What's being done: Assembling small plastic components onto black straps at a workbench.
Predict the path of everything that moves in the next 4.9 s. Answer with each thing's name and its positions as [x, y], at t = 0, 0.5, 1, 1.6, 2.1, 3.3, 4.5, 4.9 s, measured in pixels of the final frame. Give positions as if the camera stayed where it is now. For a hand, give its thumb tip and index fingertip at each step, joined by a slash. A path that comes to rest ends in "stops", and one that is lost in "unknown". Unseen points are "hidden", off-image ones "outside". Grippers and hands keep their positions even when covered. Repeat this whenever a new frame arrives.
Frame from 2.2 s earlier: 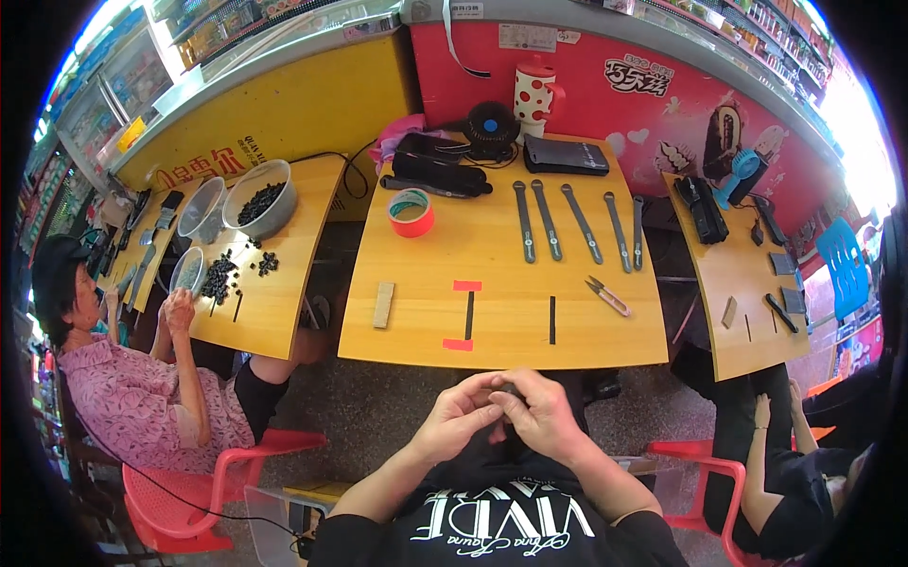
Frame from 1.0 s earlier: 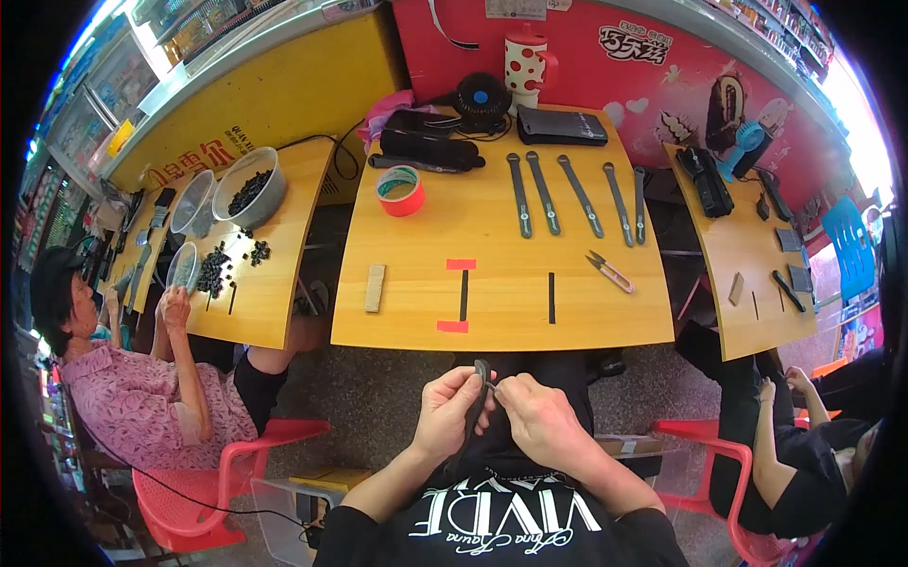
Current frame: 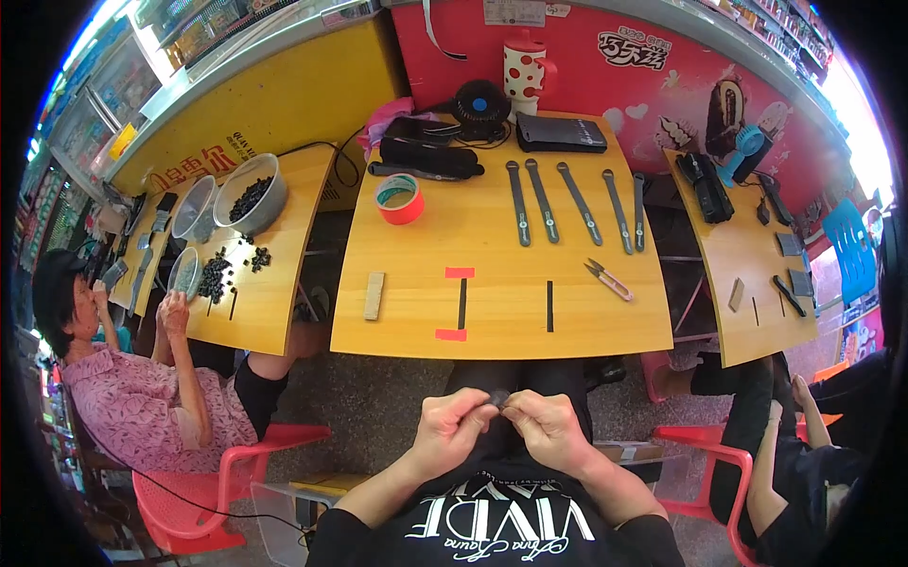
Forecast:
stack of black straps: [497, 401] [504, 430] [442, 393] [458, 415] [472, 402] [492, 420] [461, 438] [424, 423]
thin metal pick tool: [499, 398] [507, 401] [515, 403] [479, 401] hidden hidden hidden hidden
left hand: [493, 407]/[492, 405] [498, 437]/[498, 436] [439, 392]/[453, 399] [458, 396]/[474, 406] [471, 410]/[472, 403] [489, 429]/[506, 423] [463, 410]/[465, 428] [468, 415]/[476, 423]
right hand: [507, 407]/[503, 410] [513, 428]/[507, 435] [530, 414]/[522, 414] [483, 411]/[484, 412] [485, 407]/[495, 409] [508, 422]/[517, 417] [485, 449]/[505, 438] [482, 444]/[488, 434]

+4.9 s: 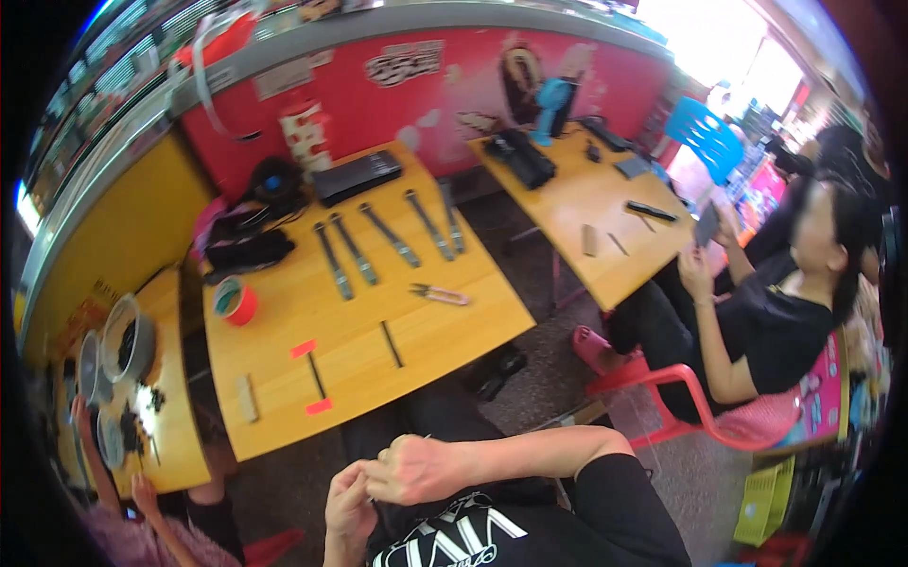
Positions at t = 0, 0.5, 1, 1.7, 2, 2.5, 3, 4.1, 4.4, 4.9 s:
stack of black straps: [339, 490] [312, 488] [316, 480] [324, 464] [268, 341] hidden hidden [258, 272] [239, 260] [234, 259]
black strap with white logo: hidden [375, 509] [383, 451] [366, 409] [310, 313] [322, 264] [323, 267] [312, 262] stops
left hand: [367, 469]/[379, 473] [258, 462]/[270, 465] [306, 482]/[299, 465] [294, 390]/[305, 392] [280, 260]/[276, 266] [315, 232]/[311, 236] [315, 231]/[306, 225] [249, 191]/[253, 197] [213, 175]/[217, 179] [225, 293]/[221, 290]
right hand: [390, 489]/[389, 479] [426, 512]/[422, 500] [420, 463]/[438, 456] [441, 425]/[452, 425] [355, 372]/[366, 373] [331, 303]/[333, 302] [335, 308]/[337, 307] [271, 274]/[289, 255] [258, 281]/[263, 263] [243, 274]/[261, 263]

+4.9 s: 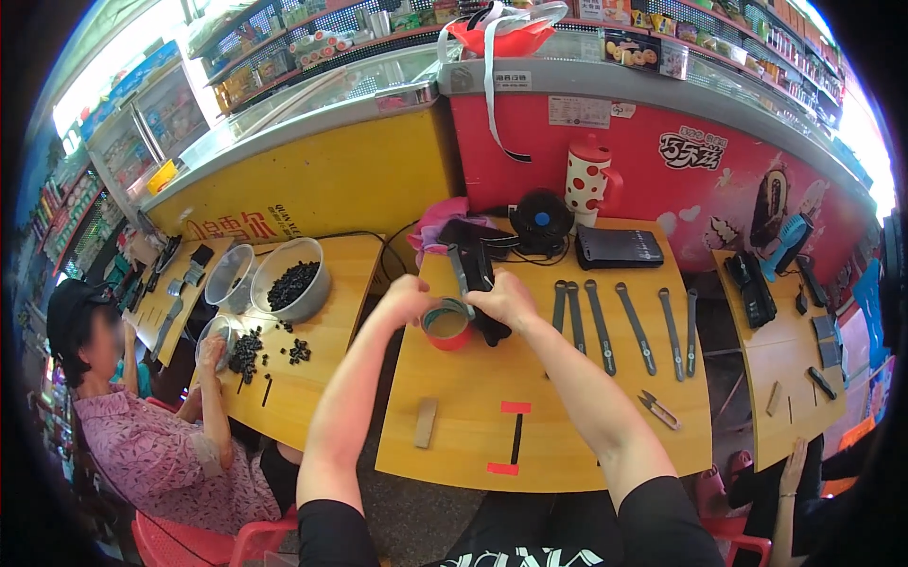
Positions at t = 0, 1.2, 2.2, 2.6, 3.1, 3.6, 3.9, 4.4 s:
stack of black straps: [457, 272] [427, 272] [560, 521] [512, 540] [513, 548] stops
thin metal pick tool: hidden hidden hidden [552, 535] [554, 523] [542, 520] stops
large bundle of black straps: [484, 291] [451, 264] [468, 284] stops
red tape roll: [447, 323] [437, 303] [442, 319] stops
left hand: [434, 302]/[428, 294] [423, 293]/[428, 287] [552, 514]/[569, 516] [520, 505]/[541, 509] stops
right hand: [469, 297]/[488, 292] [494, 282]/[495, 265] [544, 547]/[542, 535] [557, 547]/[551, 538] [561, 530]/[559, 522] stops

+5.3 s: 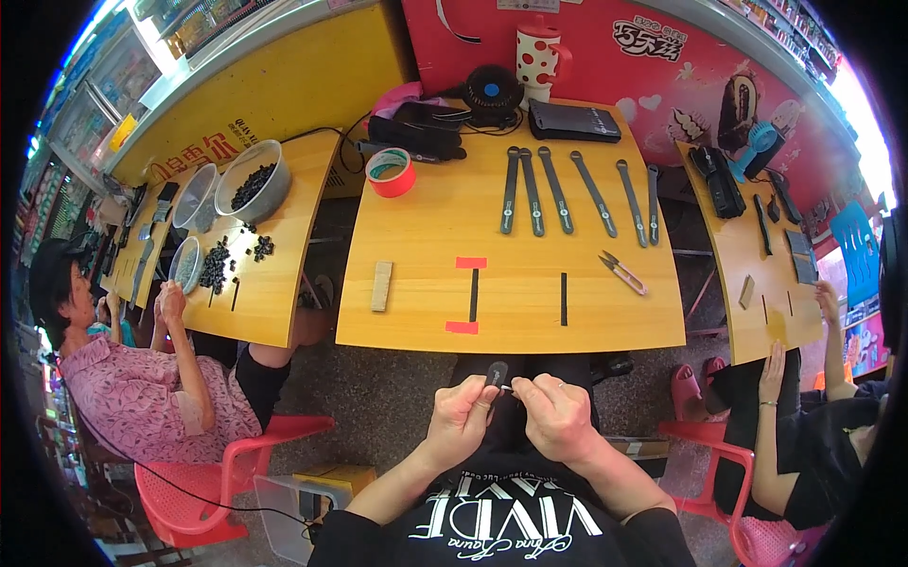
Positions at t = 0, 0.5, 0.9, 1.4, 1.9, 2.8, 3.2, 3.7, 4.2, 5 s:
stack of black straps: [491, 390] [499, 388] [508, 395] [514, 403] [517, 417] [516, 424] [519, 427] [511, 430] [495, 463] [455, 436]
left hand: [497, 387]/[498, 396] [498, 394]/[496, 400] [504, 405]/[494, 411] [502, 411]/[491, 414] [502, 431]/[495, 431] [506, 426]/[501, 429] [512, 428]/[504, 438] [505, 430]/[521, 420] [504, 452]/[508, 451] [460, 400]/[470, 404]
right hand: [532, 396]/[522, 386] [516, 403]/[511, 409] [520, 406]/[516, 409] [515, 412]/[516, 417] [518, 423]/[521, 424] [524, 425]/[534, 431] [522, 429]/[541, 426] [515, 435]/[536, 431] [510, 461]/[536, 449] [509, 484]/[536, 482]

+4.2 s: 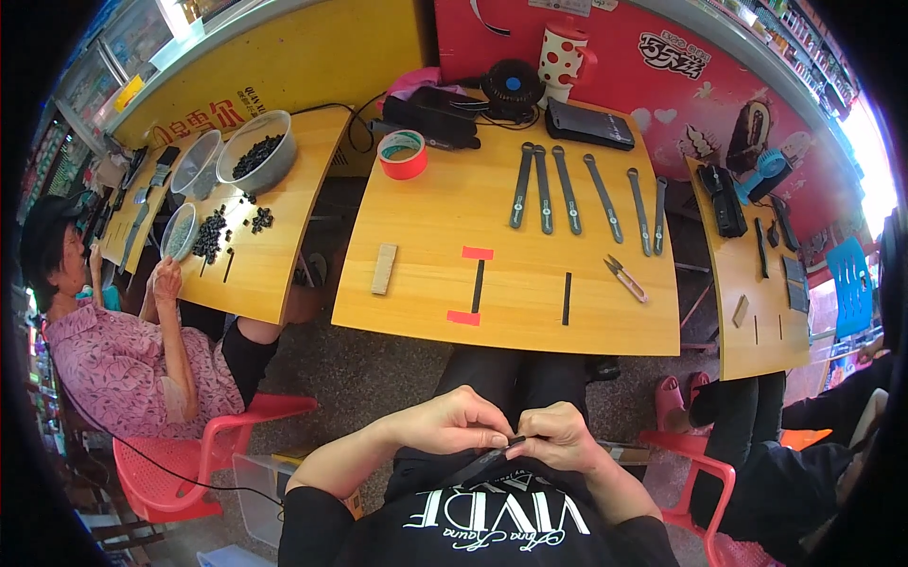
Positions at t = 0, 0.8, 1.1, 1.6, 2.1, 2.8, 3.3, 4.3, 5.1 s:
stack of black straps: [490, 458] [448, 428] [479, 416] [483, 413] [478, 411] [412, 397] [289, 404] [365, 317] [368, 150]
black strap with white logo: hidden hidden hidden hidden hidden [436, 446] [435, 420] [487, 355] [422, 261]
thin metal pick tool: hidden hidden hidden hidden [480, 459] [521, 419] hidden hidden hidden
left hand: [500, 447]/[504, 446] [456, 391]/[465, 396] [480, 411]/[482, 410] [476, 411]/[477, 412] [474, 403]/[476, 408] [391, 333]/[400, 341] [219, 348]/[253, 340] [419, 336]/[379, 332] [387, 184]/[389, 185]
right hand: [505, 456]/[531, 445] [501, 479]/[531, 479] [499, 429]/[496, 401] [491, 422]/[504, 406] [496, 430]/[500, 428] [467, 466]/[481, 463] [530, 403]/[548, 415] [588, 409]/[588, 412] [464, 363]/[466, 377]

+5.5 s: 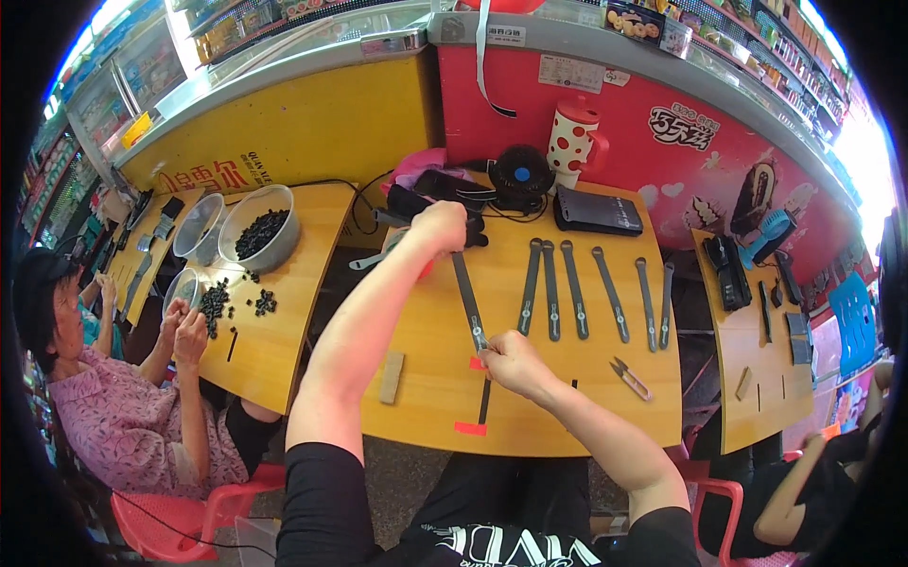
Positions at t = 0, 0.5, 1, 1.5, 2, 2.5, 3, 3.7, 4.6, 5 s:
stack of black straps: [375, 259] [395, 253] [395, 256] [366, 254] [442, 513] [476, 528] [470, 515] [469, 510] [471, 497] [475, 502]
thin metal pick tool: hidden hidden hidden hidden [490, 481] [496, 489] [501, 496] [489, 504] stops
left hand: [453, 245]/[449, 243] [471, 229]/[468, 225] [470, 249]/[464, 238] [466, 216]/[451, 206] [436, 467]/[496, 473] [473, 502]/[485, 492] [473, 497]/[490, 503] [466, 495]/[482, 500] [469, 503]/[473, 505] [475, 506]/[474, 511]
right hand: [483, 351]/[486, 365] [482, 332]/[486, 339] [497, 342]/[493, 341] [492, 329]/[491, 325] [499, 485]/[491, 470] [476, 537]/[477, 522] [513, 510]/[508, 497] [501, 518]/[501, 512] [501, 518]/[494, 513] [493, 512]/[488, 511]

